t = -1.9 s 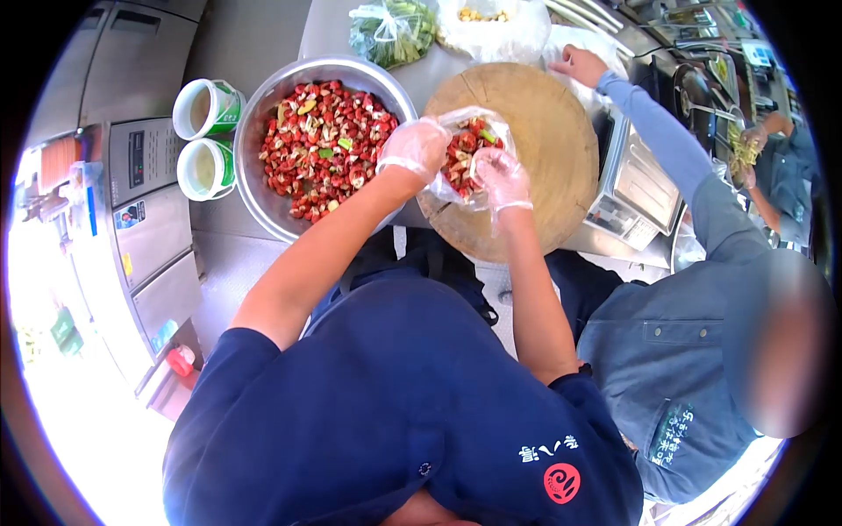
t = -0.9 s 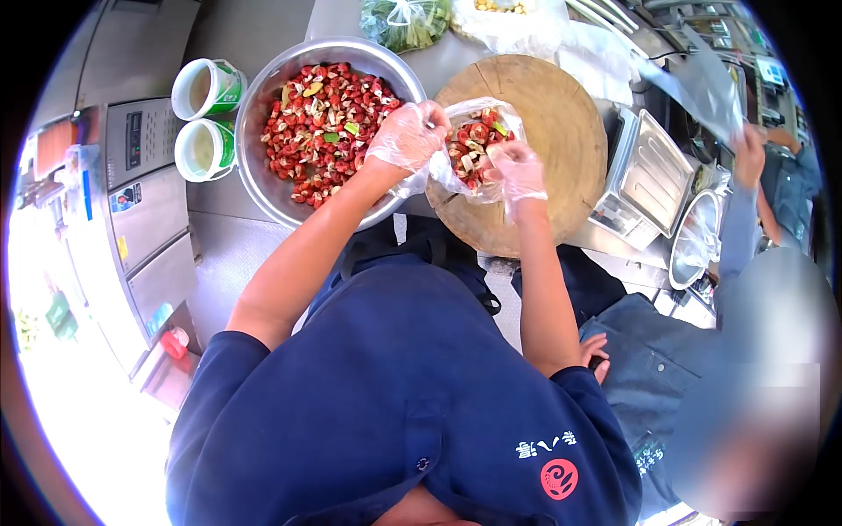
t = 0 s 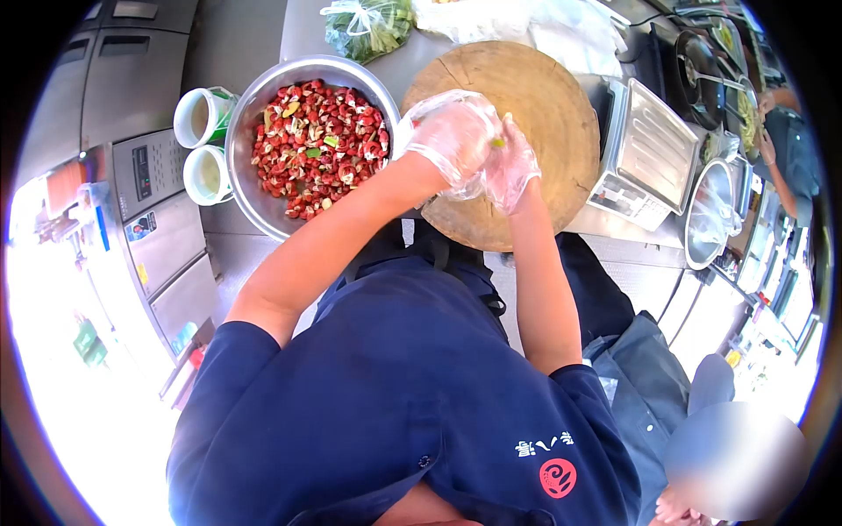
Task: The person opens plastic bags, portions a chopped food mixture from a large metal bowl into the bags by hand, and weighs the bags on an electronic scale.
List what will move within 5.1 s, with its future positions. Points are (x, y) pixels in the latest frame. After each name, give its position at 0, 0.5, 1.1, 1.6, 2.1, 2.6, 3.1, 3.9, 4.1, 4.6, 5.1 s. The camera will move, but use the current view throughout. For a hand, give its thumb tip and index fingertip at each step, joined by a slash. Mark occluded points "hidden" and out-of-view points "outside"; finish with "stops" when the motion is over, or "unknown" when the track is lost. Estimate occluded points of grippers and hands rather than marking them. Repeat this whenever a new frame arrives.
clear plastic portion bag: (458, 138) (448, 141) (448, 141) (448, 141) (445, 142) (453, 145) (481, 146) (663, 162) stops
left hand: (485, 139)/(488, 132) (406, 143)/(406, 137) (313, 211)/(314, 211) (302, 206)/(304, 207) (412, 149)/(400, 132) (406, 149)/(400, 146) (441, 130)/(442, 121) (657, 143)/(649, 134) (671, 164)/(664, 139) (495, 189)/(494, 183) (344, 210)/(346, 212)
right hand: (499, 119)/(480, 121) (487, 57)/(486, 58) (348, 152)/(341, 114) (329, 158)/(328, 140) (444, 154)/(442, 124) (500, 136)/(505, 125) (539, 150)/(539, 149) (692, 175)/(691, 173) (709, 199)/(710, 197) (633, 255)/(628, 256) (604, 236)/(602, 237)

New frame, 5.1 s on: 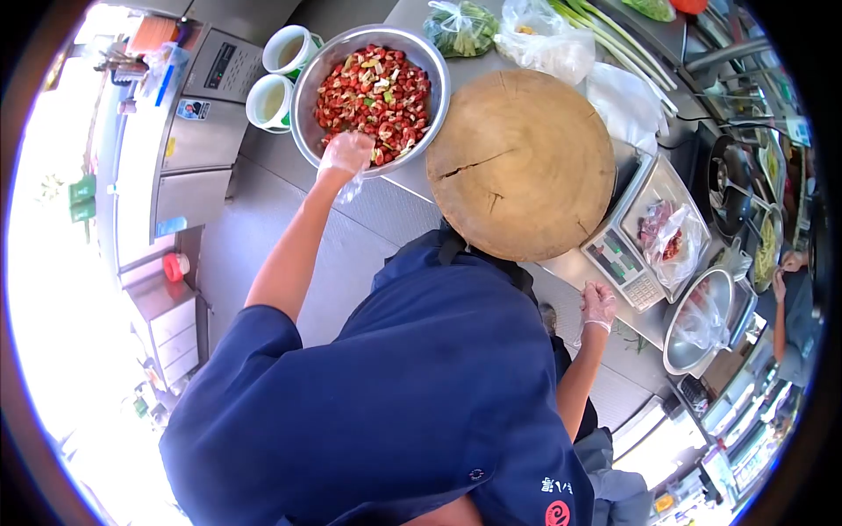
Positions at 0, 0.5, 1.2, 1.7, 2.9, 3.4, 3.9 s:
clear plastic portion bag: (668, 238) (668, 238) (668, 238) (668, 238) (668, 238) (676, 239) (724, 360)
left hand: (370, 146)/(371, 152) (406, 150)/(419, 141) (468, 92)/(467, 83) (685, 259)/(691, 256) (563, 181)/(557, 170) (681, 224)/(671, 205) (738, 353)/(738, 349)
right hand: (588, 283)/(586, 285) (587, 297)/(585, 299) (603, 303)/(598, 304) (629, 325)/(625, 324) (653, 304)/(650, 302) (697, 261)/(694, 260) (740, 373)/(740, 374)

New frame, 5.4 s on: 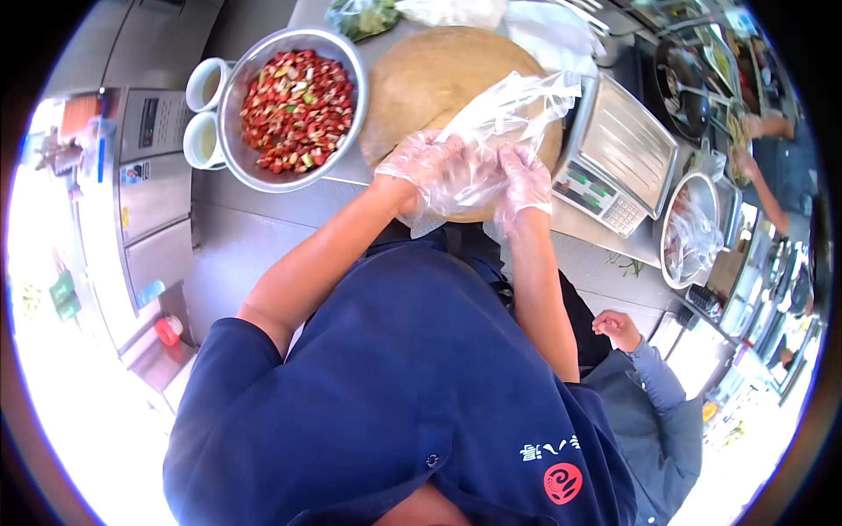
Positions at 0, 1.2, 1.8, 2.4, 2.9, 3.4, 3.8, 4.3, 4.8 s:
clear plastic portion bag: (484, 142) (277, 219) (267, 207) (269, 210) (263, 215) (331, 121) (415, 115) (427, 115) (434, 119)
left hand: (461, 144)/(465, 148) (256, 217)/(252, 214) (254, 201)/(252, 199) (256, 203)/(252, 203) (247, 209)/(244, 208) (304, 114)/(303, 114) (395, 113)/(390, 114) (384, 129)/(386, 113) (396, 132)/(395, 116)
right hand: (498, 149)/(494, 143) (295, 122)/(289, 119) (265, 145)/(260, 130) (252, 166)/(246, 152) (260, 162)/(259, 160) (331, 46)/(331, 42) (427, 95)/(432, 93) (480, 9)/(490, 11) (472, 23)/(485, 23)

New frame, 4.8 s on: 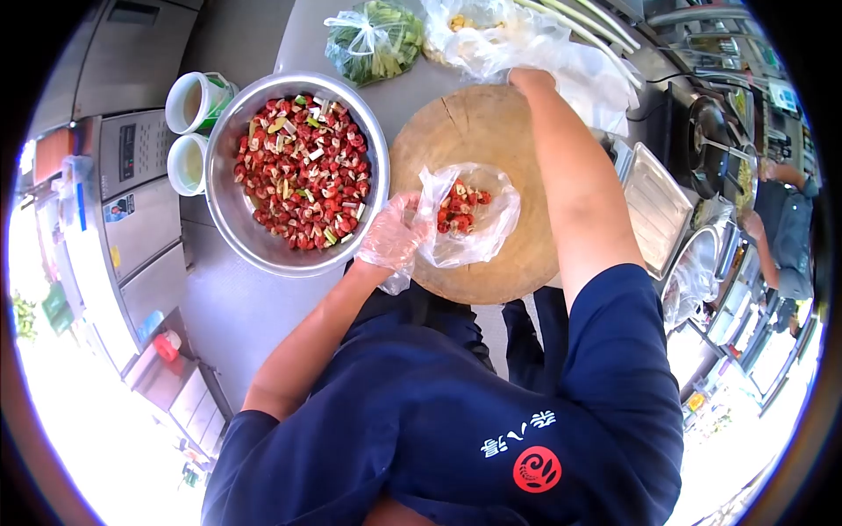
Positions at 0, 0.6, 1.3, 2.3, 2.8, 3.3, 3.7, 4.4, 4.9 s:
clear plastic portion bag: (466, 212) (457, 216) (438, 224) (438, 224) (451, 226) (461, 218) (454, 209) stops
yellow ginger slice: hidden hidden hidden hidden hidden (513, 206) (499, 172) (510, 124) (510, 124)
left hand: (424, 229)/(421, 205) (408, 227)/(403, 200) (295, 231)/(292, 200) (477, 228)/(469, 205) (466, 223)/(468, 205) (433, 236)/(454, 218) (332, 246)/(336, 229) (286, 223)/(281, 198) (271, 221)/(271, 190)
right hand: (507, 72)/(519, 67) (493, 201)/(492, 192) (307, 236)/(292, 200) (477, 212)/(468, 201) (464, 225)/(468, 208) (510, 215)/(514, 203) (496, 172)/(502, 166) (330, 193)/(328, 169) (274, 224)/(276, 185)

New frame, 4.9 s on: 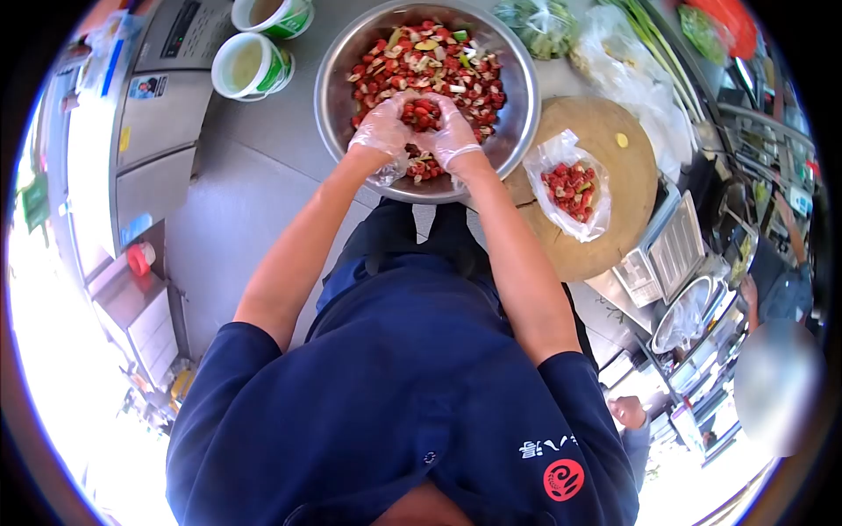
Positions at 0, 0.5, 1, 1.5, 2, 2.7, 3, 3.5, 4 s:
green scallion piece: hidden hidden (600, 175) (600, 175) (627, 154) (617, 136) stops
left hand: (402, 131)/(416, 100) (579, 186)/(597, 175) (504, 159)/(507, 150) (551, 162)/(553, 155) (583, 168)/(579, 161) (585, 176)/(578, 144) (580, 156)/(574, 145) (584, 174)/(593, 149) (387, 173)/(388, 162)
right hand: (403, 135)/(419, 99) (589, 194)/(607, 173) (614, 219)/(617, 204) (573, 206)/(579, 198) (626, 163)/(628, 158) (602, 216)/(602, 211) (628, 181)/(628, 179) (643, 208)/(646, 200) (457, 150)/(458, 142)

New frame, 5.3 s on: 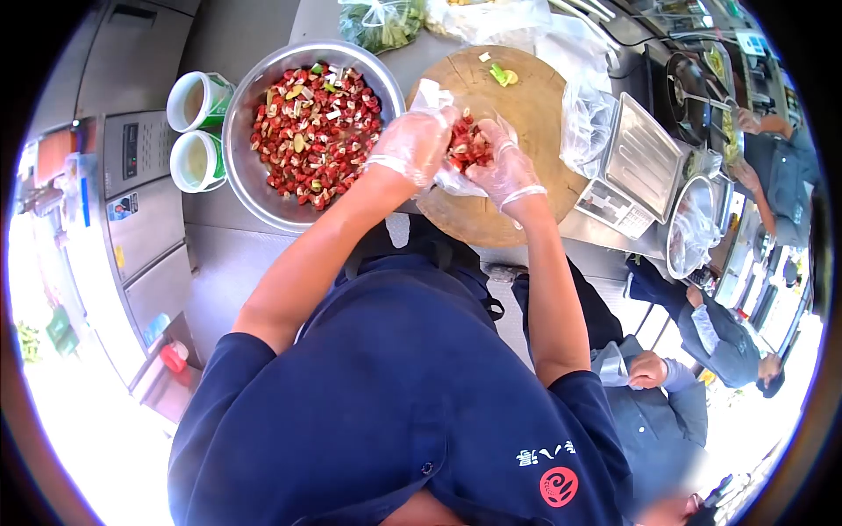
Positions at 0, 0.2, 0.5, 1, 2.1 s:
clear plastic portion bag: (458, 142) (458, 142) (465, 149) (494, 162) (681, 176)
pale yellow-green scallion piece: hidden (426, 80) (478, 72) stops
left hand: (441, 137)/(447, 123) (442, 94)/(447, 80) (477, 87)/(462, 58) (467, 127)/(469, 132) (657, 178)/(650, 155)
right hand: (473, 166)/(481, 126) (526, 163)/(542, 141) (514, 174)/(533, 153) (547, 173)/(544, 172) (704, 220)/(706, 215)

